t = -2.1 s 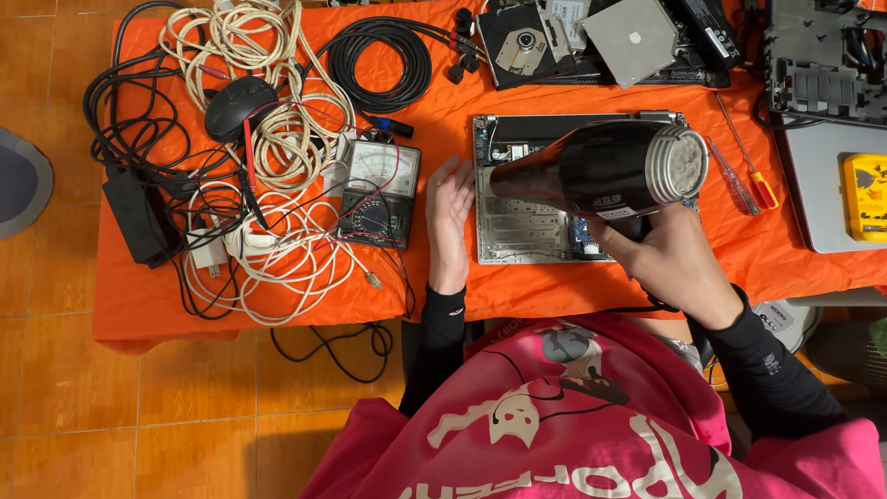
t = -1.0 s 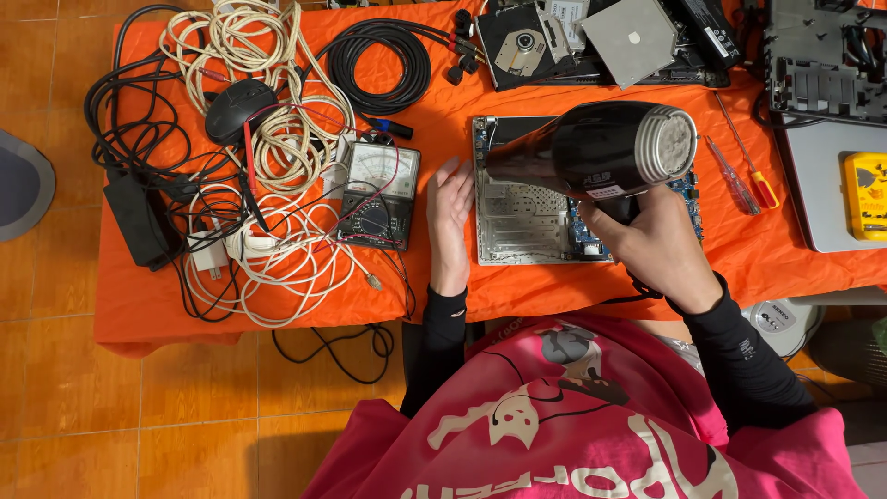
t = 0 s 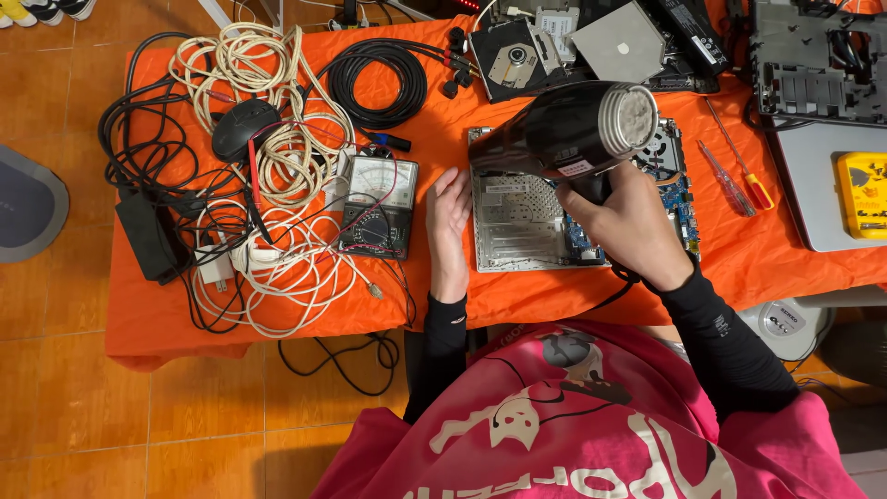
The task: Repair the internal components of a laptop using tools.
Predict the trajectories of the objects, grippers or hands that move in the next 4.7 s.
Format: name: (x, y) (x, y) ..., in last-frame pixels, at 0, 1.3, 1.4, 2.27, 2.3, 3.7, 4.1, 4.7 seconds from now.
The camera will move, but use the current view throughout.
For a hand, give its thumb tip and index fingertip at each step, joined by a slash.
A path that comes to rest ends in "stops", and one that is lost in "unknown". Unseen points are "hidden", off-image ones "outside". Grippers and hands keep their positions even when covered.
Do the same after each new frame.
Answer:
black hair dryer: (568, 132) (583, 136) (586, 136) (610, 144) (610, 144) (651, 154) (709, 192) (725, 234)
right hand: (561, 190)/(573, 168) (576, 193)/(584, 174) (577, 192)/(587, 170) (591, 200)/(602, 181) (590, 201)/(601, 182) (629, 212)/(633, 201) (683, 251)/(694, 246) (712, 299)/(718, 276)

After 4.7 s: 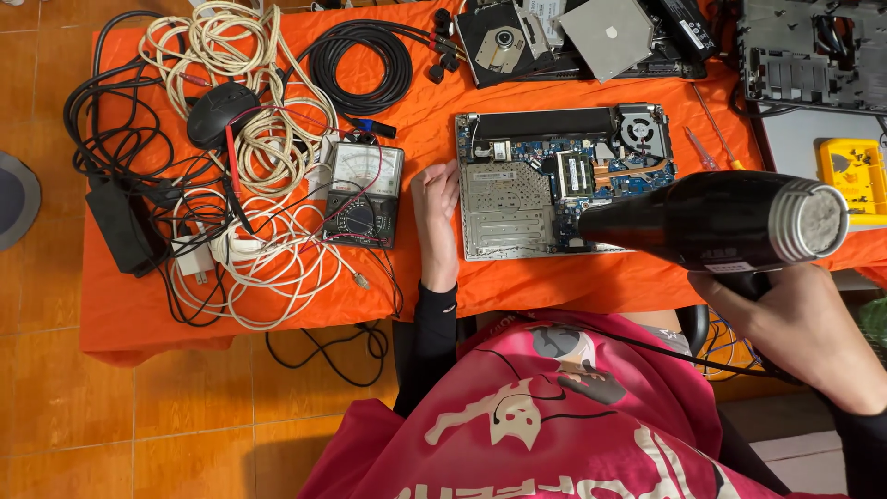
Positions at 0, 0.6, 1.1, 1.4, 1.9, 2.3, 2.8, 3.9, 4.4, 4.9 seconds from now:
black hair dryer: (717, 222) (716, 231) (717, 234) (715, 228) (792, 202) (833, 189) (827, 176) (790, 75) (781, 57) (823, 157)
right hand: (703, 287)/(708, 264) (703, 295)/(718, 278) (711, 293)/(723, 266) (714, 292)/(735, 270) unknown

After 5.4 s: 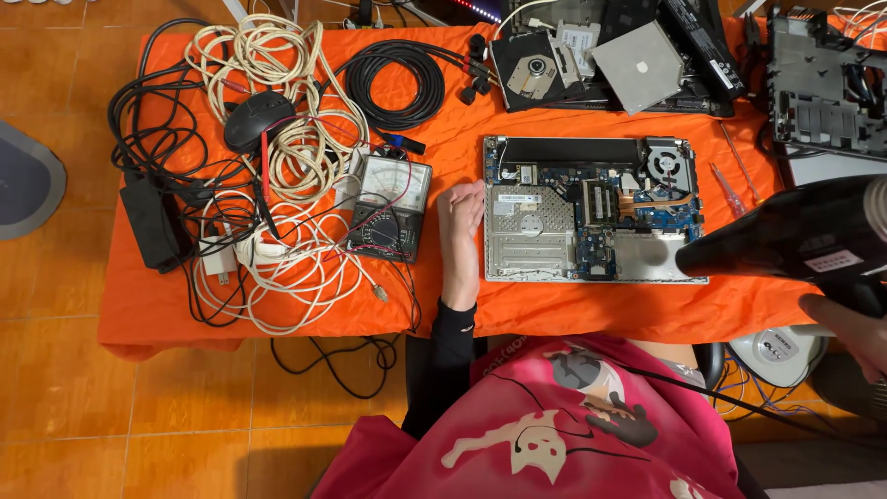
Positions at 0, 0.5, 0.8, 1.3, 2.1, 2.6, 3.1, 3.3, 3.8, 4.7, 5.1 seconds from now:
black hair dryer: (811, 233) (761, 259) (676, 259) (591, 211) (581, 130) (591, 126) (587, 125) (588, 127) (594, 128) (596, 128) (612, 125)
left hand: (462, 199)/(472, 187) (459, 199)/(468, 186) (455, 199)/(466, 188) (438, 201)/(463, 187) stops
right hand: (806, 316)/(848, 354) (762, 329)/(774, 317) (678, 321)/(698, 322) (596, 271)/(602, 252) (581, 193)/(596, 175) (586, 189)/(602, 176) (584, 189)/(599, 163) (584, 191)/(602, 172) (588, 190)/(605, 173) (591, 191)/(608, 174) (606, 193)/(621, 165)

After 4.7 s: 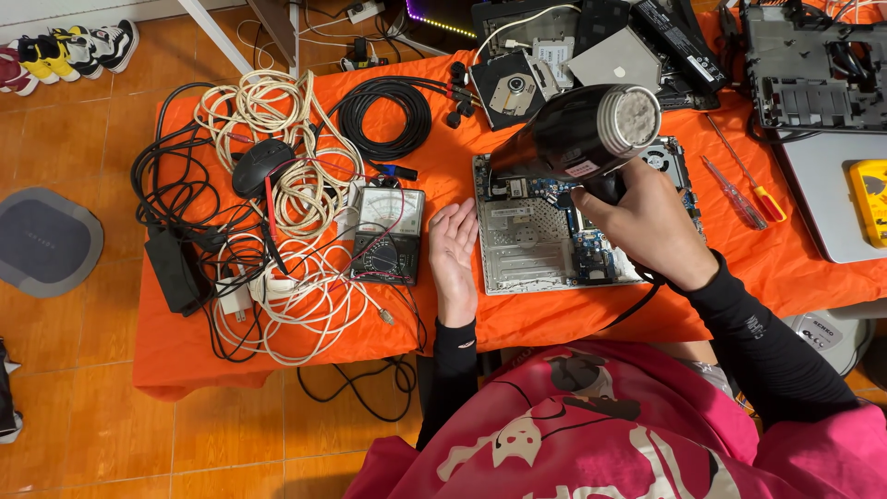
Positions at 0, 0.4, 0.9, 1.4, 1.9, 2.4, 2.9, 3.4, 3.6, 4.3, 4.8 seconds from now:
black hair dryer: (575, 136) (591, 131) (673, 151) (728, 218) (684, 260) (600, 251) (615, 198) (615, 184) (603, 178) (590, 158) (593, 157)
right hand: (577, 196)/(594, 178) (593, 197)/(607, 168) (654, 214)/(669, 201) (716, 282)/(731, 264) (678, 318)/(701, 324) (609, 305)/(619, 291) (595, 261)/(607, 258) (594, 243)/(603, 229) (588, 235)/(597, 217) (578, 217)/(594, 207) (585, 216)/(597, 195)

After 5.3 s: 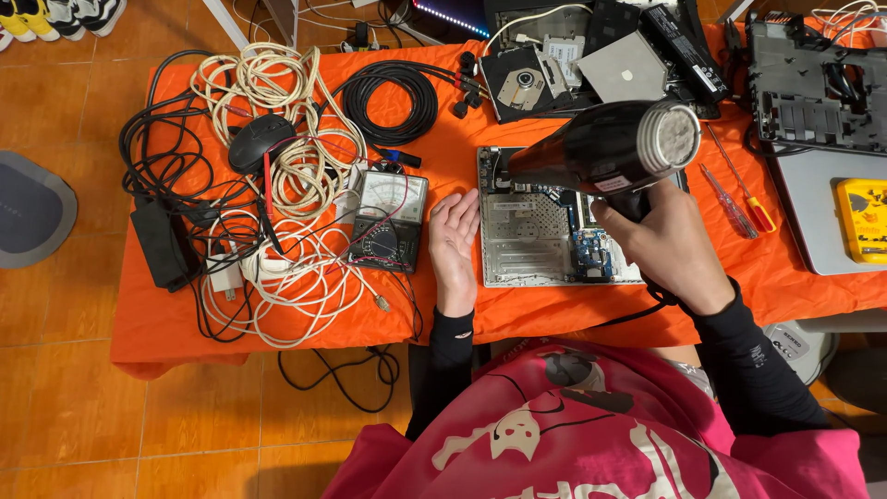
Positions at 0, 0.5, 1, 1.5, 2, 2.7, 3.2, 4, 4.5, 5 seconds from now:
black hair dryer: (606, 148) (576, 137) (548, 117) (549, 119) (577, 184) (589, 259) (604, 274) (734, 251) (830, 241) (851, 258)
right hand: (600, 208)/(616, 182) (578, 196)/(592, 174) (555, 171)/(572, 148) (557, 179)/(572, 161) (583, 241)/(589, 217) (606, 313)/(608, 294) (615, 327)/(620, 313) (721, 316)/(743, 312) (790, 297)/(808, 328) (834, 319)/(852, 373)

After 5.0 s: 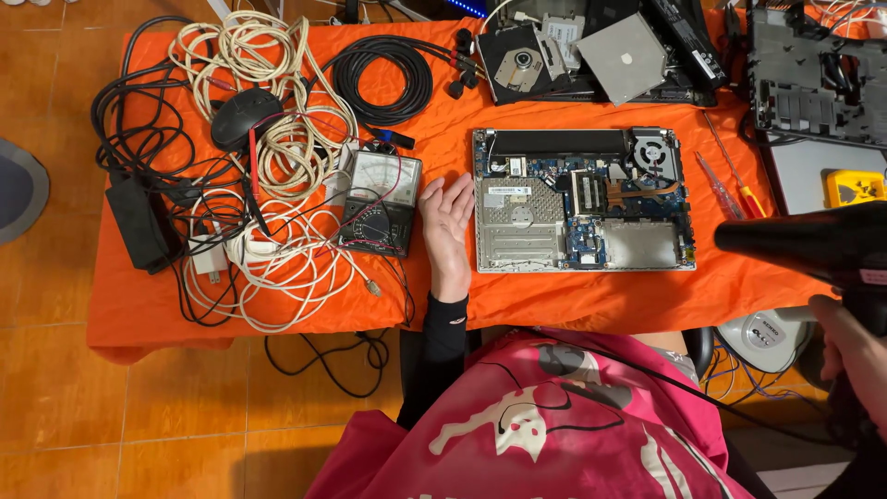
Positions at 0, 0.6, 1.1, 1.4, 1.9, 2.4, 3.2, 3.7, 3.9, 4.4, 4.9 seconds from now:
black hair dryer: (834, 247) (818, 201) (805, 186) (807, 171) (816, 152) (801, 122) (746, 162) (704, 176) (696, 180) (688, 181) (684, 185)
right hand: (815, 305)/(829, 357) (778, 255)/(782, 297) (764, 241)/(773, 282) (767, 229)/(779, 240) (771, 210)/(778, 221) (763, 181)/(774, 199) (717, 224)/(734, 229) (682, 236)/(693, 227) (675, 240)/(686, 222) (671, 242)/(677, 230) (663, 245)/(671, 240)

